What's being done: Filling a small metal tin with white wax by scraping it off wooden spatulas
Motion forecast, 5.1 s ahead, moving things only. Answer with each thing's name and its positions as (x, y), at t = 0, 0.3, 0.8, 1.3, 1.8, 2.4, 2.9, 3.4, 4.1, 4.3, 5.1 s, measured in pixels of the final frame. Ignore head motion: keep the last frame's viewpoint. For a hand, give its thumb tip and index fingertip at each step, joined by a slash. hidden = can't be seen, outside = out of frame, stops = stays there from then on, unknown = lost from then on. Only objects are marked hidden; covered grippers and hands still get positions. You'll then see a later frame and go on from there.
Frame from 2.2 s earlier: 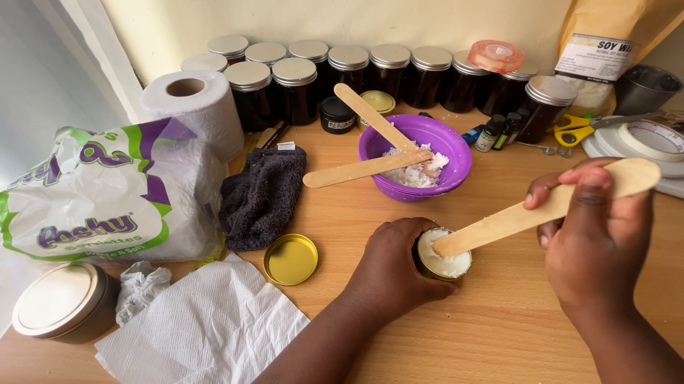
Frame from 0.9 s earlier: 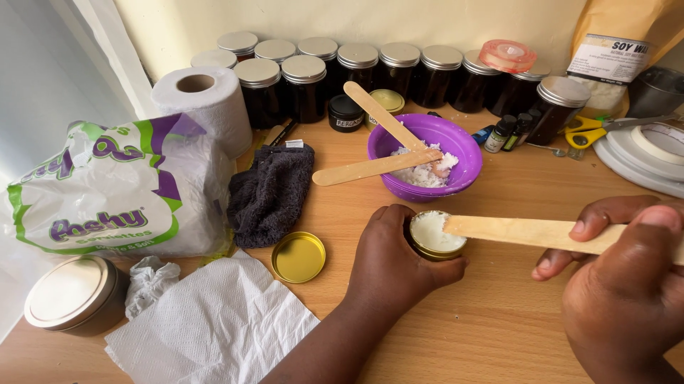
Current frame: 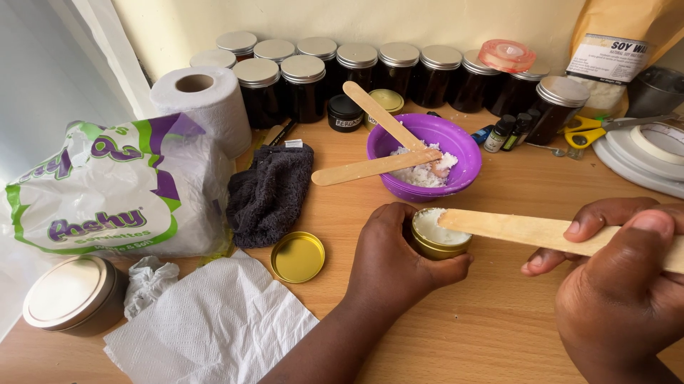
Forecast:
small gold tin of white wax: (440, 234) (442, 234) (440, 230) (460, 255) (448, 235) (438, 223) (440, 223) (434, 225) (433, 224) (434, 224) (452, 252)
wooden spatula: (566, 236) (564, 231) (560, 214) (573, 207) (579, 214) (563, 211) (565, 210) (566, 217) (563, 216) (560, 213) (527, 213)
left hand: (467, 258)/(430, 224) (467, 259)/(435, 228) (459, 254)/(447, 224) (469, 288)/(471, 247) (463, 262)/(451, 210) (466, 254)/(444, 206) (461, 239)/(447, 199) (468, 258)/(439, 203) (467, 249)/(421, 224) (464, 247)/(441, 218) (469, 282)/(473, 243)
right hand: (656, 222)/(606, 236) (647, 215)/(612, 219) (667, 183)/(645, 185) (646, 162)/(629, 190) outside/(668, 195) (650, 185)/(642, 193) (652, 184)/(636, 189) (663, 194)/(650, 194) (642, 191)/(627, 195) (636, 189)/(626, 186) (575, 178)/(571, 194)

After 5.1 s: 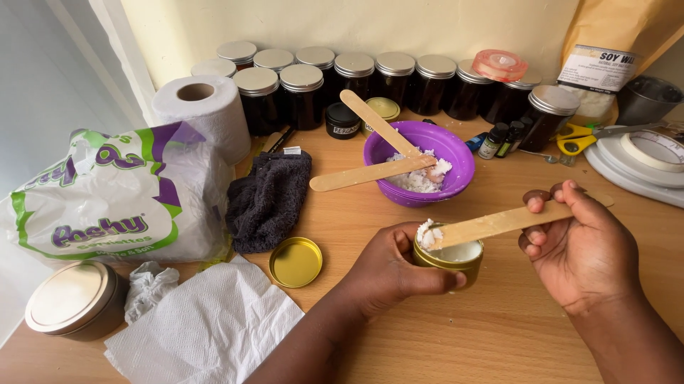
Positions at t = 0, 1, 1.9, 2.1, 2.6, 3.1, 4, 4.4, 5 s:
small gold tin of white wax: (448, 256) (430, 232) (453, 270) (444, 250) (435, 237) (435, 252) (415, 229) stops
wooden spatula: (520, 218) (556, 217) (539, 223) (561, 222) (556, 218) (548, 220) (554, 226) (543, 225) (539, 226)
left hand: (464, 285)/(468, 248) (455, 259)/(435, 213) (458, 312)/(467, 249) (459, 286)/(439, 228) (469, 282)/(425, 217) (452, 293)/(449, 233) (428, 263)/(418, 214) stops
right hand: (566, 184)/(562, 200) (637, 190)/(628, 196) (598, 173)/(584, 192) (649, 175)/(622, 197) (651, 186)/(632, 196) (619, 178)/(603, 197) (604, 220)/(569, 214) (590, 219)/(539, 228) (575, 220)/(558, 235)

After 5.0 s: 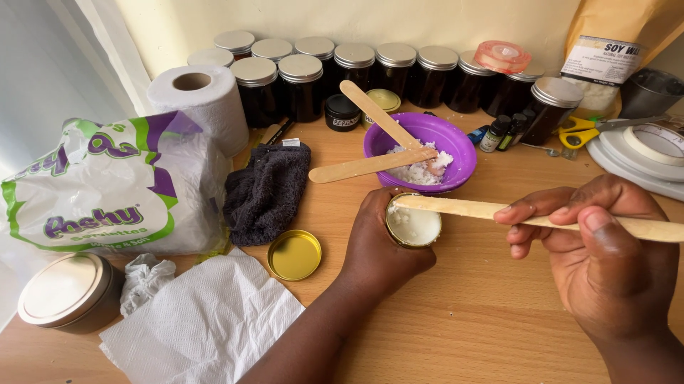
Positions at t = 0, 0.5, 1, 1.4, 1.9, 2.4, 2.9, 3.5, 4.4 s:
small gold tin of white wax: (413, 220) (416, 226) (413, 222) (440, 255) (439, 251) (440, 251) (434, 253) (436, 251) (434, 246)
wooden spatula: (542, 217) (550, 228) (556, 229) (564, 214) (576, 209) (564, 243) (543, 217) (545, 257) (574, 218)
left hand: (427, 252)/(416, 203) (428, 260)/(424, 209) (420, 251)/(413, 205) (447, 290)/(432, 211) (444, 283)/(429, 226) (452, 286)/(428, 231) (431, 289)/(440, 241) (449, 284)/(428, 232) (445, 278)/(424, 227)
right hand: (580, 211)/(561, 226) (634, 218)/(608, 240) (604, 210)/(573, 228) (629, 183)/(606, 183) (662, 177)/(624, 177) (582, 247)/(582, 227) (595, 215)/(562, 210) (563, 264)/(550, 246) (668, 195)/(629, 186)

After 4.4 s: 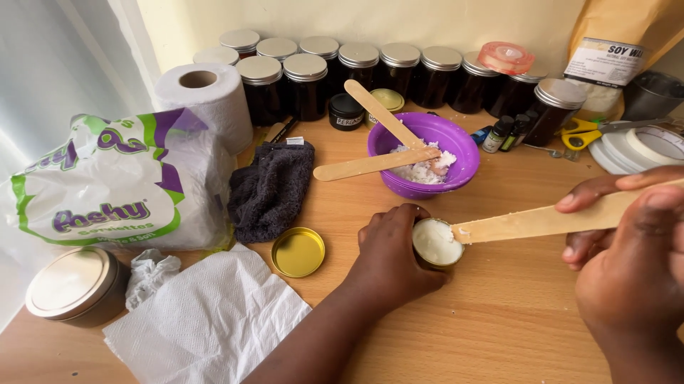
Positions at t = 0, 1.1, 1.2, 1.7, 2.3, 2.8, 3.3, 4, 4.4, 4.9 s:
small gold tin of white wax: (437, 244) (443, 251) (442, 251) (442, 252) (440, 248) (440, 248) (439, 236) (446, 242) (454, 253) (456, 263)
wooden spatula: (577, 217) (581, 230) (580, 230) (519, 278) (560, 211) (515, 200) (511, 184) (534, 180) (545, 203) (552, 223)
left hand: (448, 276)/(427, 226) (459, 289)/(435, 230) (458, 290)/(433, 230) (461, 294)/(432, 232) (458, 286)/(436, 241) (455, 280)/(437, 235) (460, 270)/(433, 219) (469, 280)/(444, 223) (470, 294)/(454, 238) (467, 304)/(454, 248)
right hand: (672, 194)/(633, 185) outside/(655, 212) outside/(656, 215) (526, 286)/(523, 269) (610, 198)/(586, 201) (611, 167)/(520, 162) (498, 210)/(490, 212) (503, 128)/(508, 113) (470, 149)/(472, 142) (472, 149)/(474, 128)

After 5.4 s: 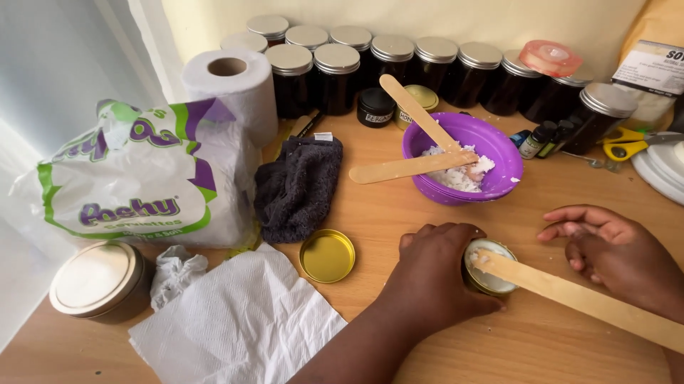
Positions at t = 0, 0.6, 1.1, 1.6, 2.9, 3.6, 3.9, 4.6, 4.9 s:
small gold tin of white wax: (489, 268) (488, 264) (489, 264) (489, 266) (497, 282) (499, 281) (505, 284) (498, 283) (498, 283)
wooden spatula: (582, 300) (598, 324) (592, 238) (594, 228) (630, 266) (583, 238) (645, 240) (658, 271) (650, 260)
left hand: (501, 313)/(482, 243) (503, 309)/(479, 245) (495, 305)/(479, 222) (496, 302)/(480, 224) (503, 322)/(497, 263) (508, 322)/(498, 267) (504, 320)/(510, 254) (508, 329)/(497, 261) (507, 329)/(498, 261)
right hand: (565, 229)/(546, 222) (574, 351)/(513, 237) (593, 243)/(564, 232) (613, 207)/(591, 216) outside/(683, 256) (644, 202)/(624, 208) outside outside/(678, 258) outside/(662, 248)

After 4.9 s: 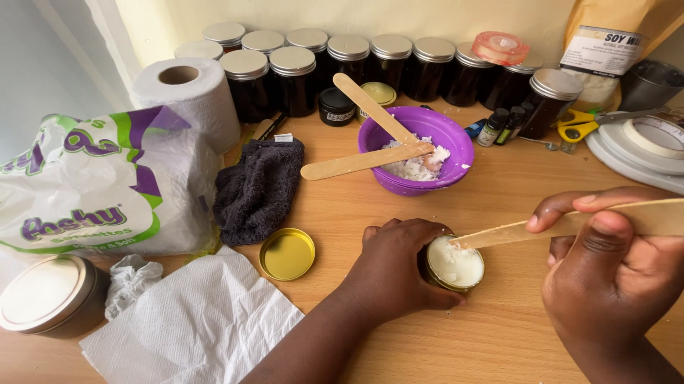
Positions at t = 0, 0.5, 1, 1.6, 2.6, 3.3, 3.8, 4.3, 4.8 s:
wooden spatula: (572, 225) (562, 203) (571, 200) (569, 242) (564, 208) (574, 225) (530, 216) (575, 227) (574, 222)
left hand: (461, 307)/(454, 243) (464, 309)/(455, 249) (445, 303)/(445, 209) (462, 304)/(452, 241) (451, 299)/(460, 228) (460, 303)/(450, 236) (459, 303)/(454, 243) (460, 299)/(448, 235) (457, 301)/(452, 247)
right hand: (609, 209)/(585, 214) (586, 172)/(585, 177) (634, 162)/(610, 170) (584, 223)/(561, 222) (610, 168)/(591, 174) (600, 198)/(583, 211) (573, 180)/(557, 187) (657, 203)/(614, 203) (628, 206)/(596, 209)

